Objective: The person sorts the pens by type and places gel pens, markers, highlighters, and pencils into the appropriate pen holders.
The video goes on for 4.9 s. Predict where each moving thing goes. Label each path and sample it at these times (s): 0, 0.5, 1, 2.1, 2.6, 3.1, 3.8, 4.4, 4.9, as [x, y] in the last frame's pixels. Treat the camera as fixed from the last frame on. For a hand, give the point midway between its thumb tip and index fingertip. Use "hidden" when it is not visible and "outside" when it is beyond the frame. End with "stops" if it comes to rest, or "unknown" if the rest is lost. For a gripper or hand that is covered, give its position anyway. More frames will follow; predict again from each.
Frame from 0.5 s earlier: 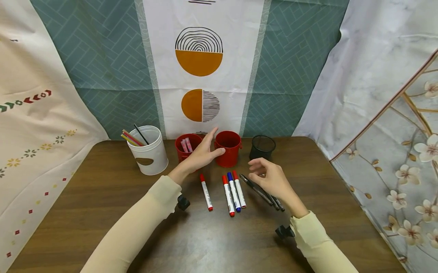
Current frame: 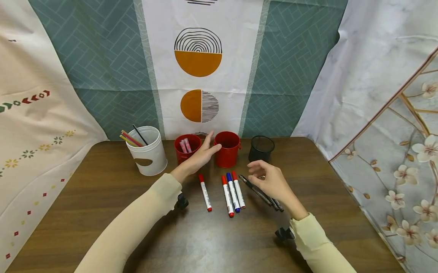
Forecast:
white marker with red cap: [205, 193] [205, 193] [205, 193] [205, 193] [206, 193] [208, 193] [222, 188] [239, 165] [244, 151]
right hand: [247, 173] [246, 175] [243, 177] [209, 194] [203, 195] [207, 197] [225, 193] [239, 171] [242, 158]

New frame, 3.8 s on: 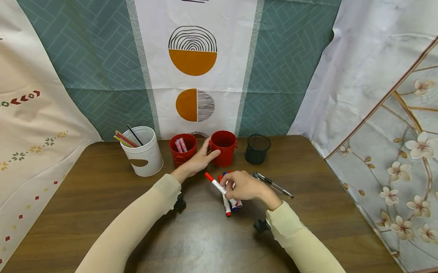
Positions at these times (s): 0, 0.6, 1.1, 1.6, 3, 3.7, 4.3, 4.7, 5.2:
white marker with red cap: [219, 187] [236, 165] [240, 151] [243, 141] [237, 122] [232, 121] [228, 123] [227, 125] [222, 141]
right hand: [221, 193] [235, 171] [238, 157] [241, 148] [234, 126] [230, 126] stops

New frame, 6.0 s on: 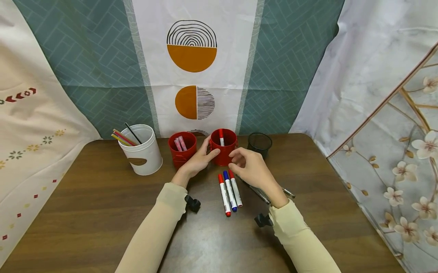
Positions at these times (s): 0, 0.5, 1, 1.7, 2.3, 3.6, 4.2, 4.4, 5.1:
white marker with red cap and red end: [224, 195] [224, 195] [224, 195] [222, 196] [220, 196] [232, 156] [238, 140] [238, 134] [237, 121]
right hand: [228, 161] [221, 174] [219, 184] [218, 194] [214, 194] [230, 156] [236, 140] [236, 133] [234, 120]

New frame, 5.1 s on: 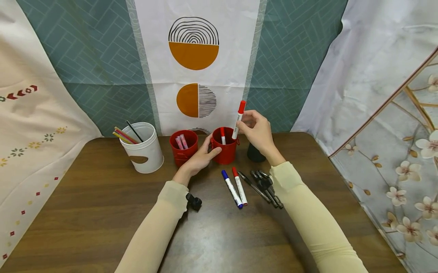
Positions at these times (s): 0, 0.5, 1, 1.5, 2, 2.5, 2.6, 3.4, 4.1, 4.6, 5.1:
white marker with red cap and red end: [239, 120] [233, 120] [231, 122] [228, 125] [224, 136] stops
right hand: [236, 119] [231, 119] [229, 120] [227, 122] [227, 122] [230, 128] [230, 132] [230, 168] [225, 182] [224, 184] [223, 187]

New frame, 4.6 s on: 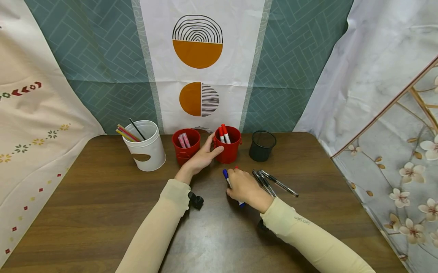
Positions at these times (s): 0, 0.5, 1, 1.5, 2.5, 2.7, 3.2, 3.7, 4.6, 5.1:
white marker with blue cap: [231, 186] [229, 187] [231, 183] [233, 172] [240, 149] [242, 144] [245, 133] [242, 121] [233, 123] [231, 124]
right hand: [226, 183] [225, 186] [225, 177] [227, 168] [237, 145] [238, 141] [242, 129] [240, 117] [230, 119] [229, 121]

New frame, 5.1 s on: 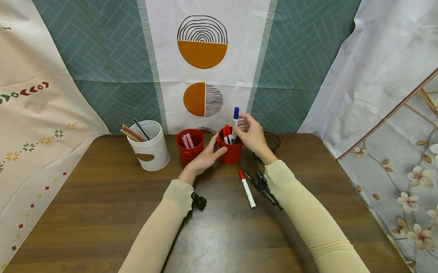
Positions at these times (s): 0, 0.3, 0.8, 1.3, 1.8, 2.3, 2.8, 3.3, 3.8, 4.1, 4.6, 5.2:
white marker with blue cap: [235, 125] [229, 136] stops
white marker with red cap: [247, 190] [247, 190] [247, 190] [247, 190] [247, 190] [247, 190] [247, 189] [246, 189] [244, 187] [244, 183] [244, 169] [245, 150]
right hand: [233, 121] [233, 122] [234, 125] [244, 141] [246, 162] [243, 179] [242, 184] [241, 185] [240, 183] [240, 179] [240, 167] [243, 147]

